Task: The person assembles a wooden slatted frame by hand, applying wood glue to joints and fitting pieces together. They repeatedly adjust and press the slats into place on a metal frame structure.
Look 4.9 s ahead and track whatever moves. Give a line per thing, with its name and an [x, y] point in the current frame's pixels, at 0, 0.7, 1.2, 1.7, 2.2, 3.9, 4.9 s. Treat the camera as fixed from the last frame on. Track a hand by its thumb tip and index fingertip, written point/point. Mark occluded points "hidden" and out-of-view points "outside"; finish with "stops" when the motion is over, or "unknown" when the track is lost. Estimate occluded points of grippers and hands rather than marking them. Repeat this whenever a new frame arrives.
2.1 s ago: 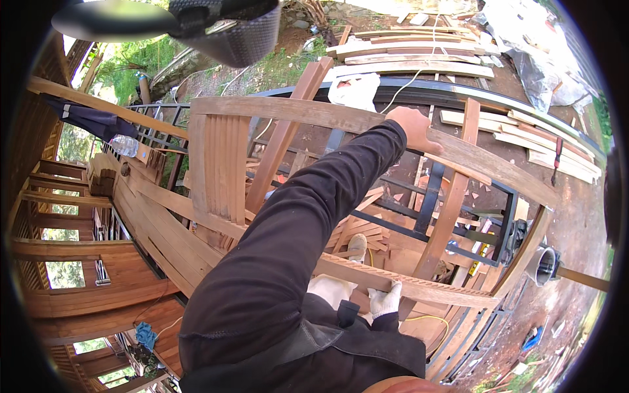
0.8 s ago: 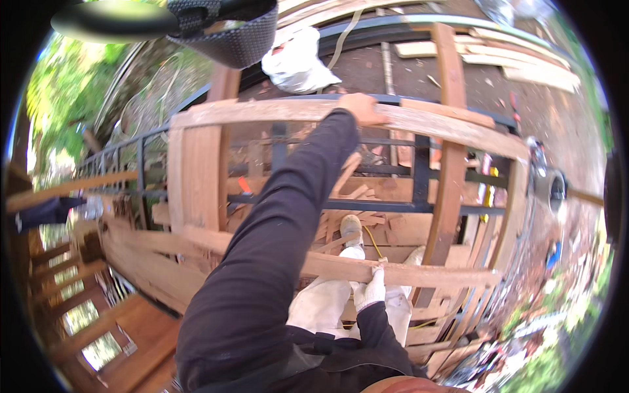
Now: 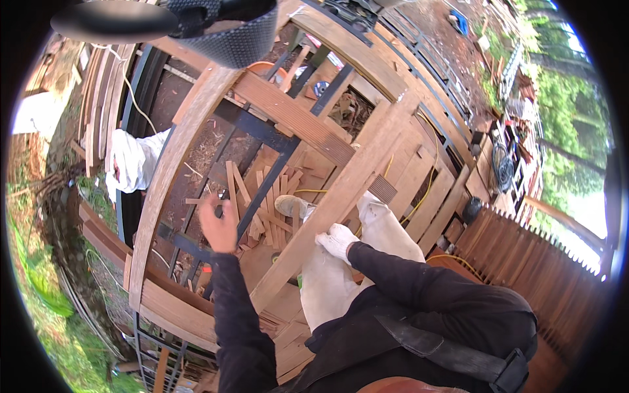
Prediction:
wooden louvered frame: [177, 312] [195, 305] [190, 326] [186, 328] [183, 324] [182, 317] [182, 317]
left hand: [230, 204]/[215, 197] [299, 253]/[279, 235] [296, 246]/[277, 237] [293, 239]/[281, 228] [290, 232]/[280, 222] [421, 277]/[416, 273] [387, 331]/[385, 328]
right hand: [318, 235]/[323, 244] [375, 184]/[375, 179] [378, 151]/[360, 128] [382, 141]/[363, 126] [383, 135]/[359, 118] [405, 157]/[396, 153] [337, 277]/[334, 272]

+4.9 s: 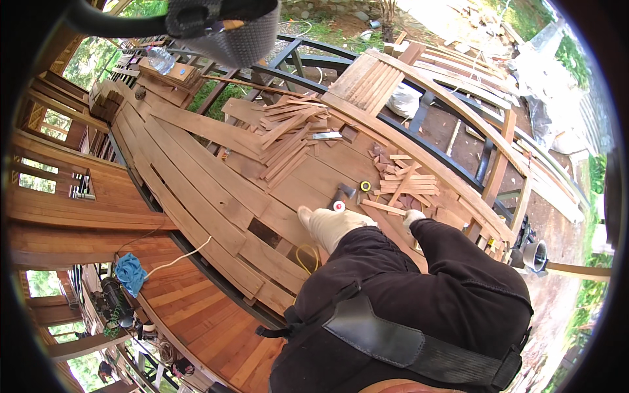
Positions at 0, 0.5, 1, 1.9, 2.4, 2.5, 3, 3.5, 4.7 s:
left hand: [286, 300]/[288, 298] [227, 246]/[228, 246] [216, 192]/[218, 194] [276, 118]/[278, 120] [269, 123]/[270, 123] [279, 116]/[279, 116] [329, 93]/[331, 87] [332, 92]/[337, 91] [331, 93]/[334, 92]
right hand: [405, 221]/[405, 220] [323, 170]/[327, 166] [344, 213]/[353, 219] [313, 234]/[310, 237] [331, 180]/[333, 184] [318, 177]/[321, 182] [390, 133]/[399, 130] [389, 129]/[397, 127] [353, 141]/[360, 140]

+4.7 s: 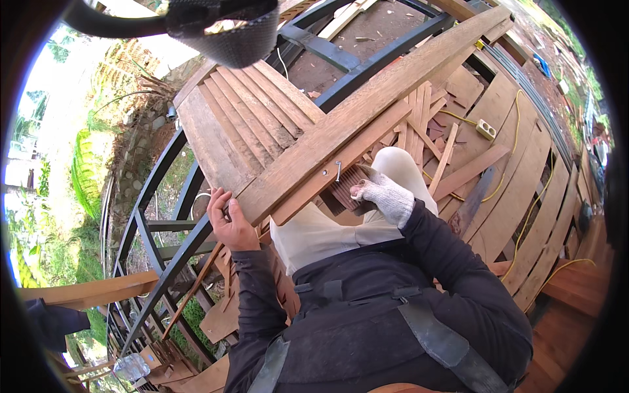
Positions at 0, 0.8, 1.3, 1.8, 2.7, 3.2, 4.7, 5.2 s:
thin wooden slat: [443, 162] [443, 162] [445, 157] [486, 148] [463, 83] [443, 84] hidden hidden
left hand: [230, 201]/[228, 194] [223, 207]/[227, 198] [216, 211]/[219, 202] [223, 214]/[226, 205] [289, 230]/[258, 188] [286, 232]/[258, 189] [272, 229]/[247, 185] [251, 213]/[215, 190]
right hand: [354, 188]/[349, 172] [466, 131]/[461, 126] [428, 183]/[439, 184] [472, 188]/[473, 182] [518, 64]/[513, 62] [484, 51]/[478, 49] [413, 260]/[425, 245] [414, 240]/[418, 226]

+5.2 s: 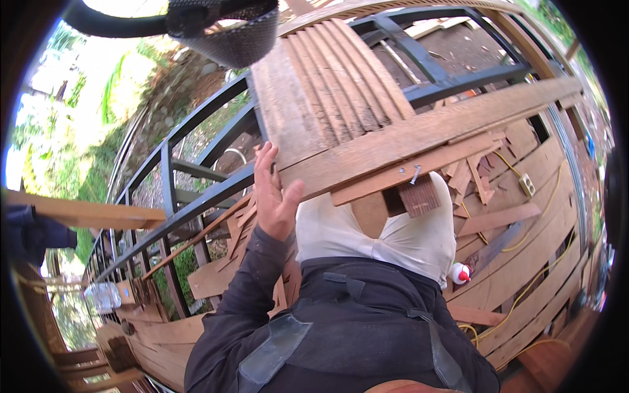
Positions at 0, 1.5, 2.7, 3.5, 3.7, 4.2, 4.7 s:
green and white glue bottle with red nozzle: [459, 273] [608, 184] [249, 40] [442, 60] [453, 67] [464, 74] [464, 74]
left hand: [307, 183]/[273, 144] [345, 121]/[341, 68] [301, 52]/outside [418, 107]/[408, 106] [419, 109]/[407, 106] [409, 116]/[405, 106] [406, 114]/[408, 111]
right hand: [429, 265]/[437, 252] [557, 169]/[576, 144] [315, 76]/[296, 30] [498, 74]/[485, 76] [517, 77]/[489, 74] [525, 80]/[500, 79] [528, 82]/[499, 72]

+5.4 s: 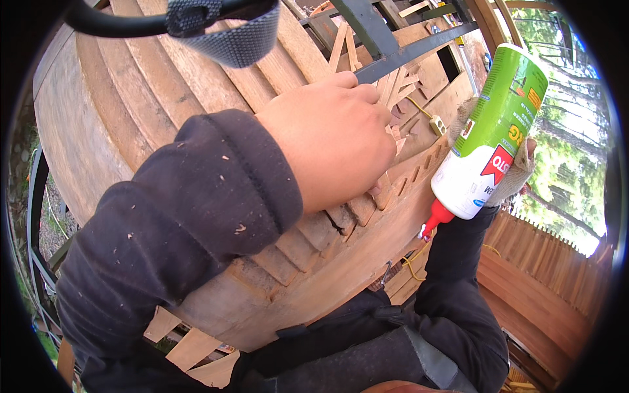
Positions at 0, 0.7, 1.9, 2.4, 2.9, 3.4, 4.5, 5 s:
green and white glue bottle with red nozzle: [489, 138] [484, 133] [478, 128] [479, 132] [474, 120] [480, 197] hidden hidden
left hand: [363, 178]/[362, 149] [348, 185]/[358, 150] [303, 170]/[335, 150] [322, 185]/[347, 137] [332, 166]/[365, 146] [102, 112]/[79, 90] [108, 66]/[70, 65] [104, 60]/[64, 65]
right hand: [531, 144]/[493, 102] [525, 138]/[487, 103] [516, 129]/[481, 99] [517, 140]/[486, 103] [510, 124]/[473, 94] [491, 198]/[480, 187] [285, 77]/[314, 55] [287, 70]/[312, 83]

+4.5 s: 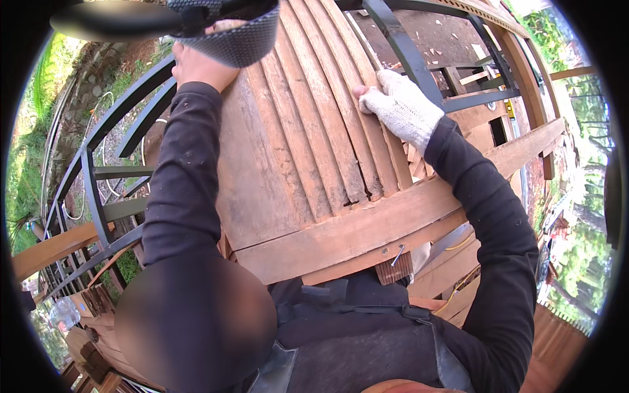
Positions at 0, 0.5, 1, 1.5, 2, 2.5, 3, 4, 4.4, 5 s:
left hand: [241, 42]/[209, 26] [241, 37]/[207, 23] [243, 38]/[209, 23] [244, 37]/[208, 25] [241, 38]/[207, 23] [238, 37]/[205, 22] [241, 36]/[207, 21] [246, 49]/[214, 33] [246, 50]/[213, 32] [247, 56]/[213, 37]
right hand: [357, 92]/[378, 87] [359, 88]/[373, 103] [359, 86]/[375, 94] [340, 78]/[371, 73] [347, 69]/[366, 79] [339, 76]/[364, 79] [340, 80]/[361, 70] [323, 120]/[375, 66] [321, 141]/[374, 69] [325, 139]/[375, 77]

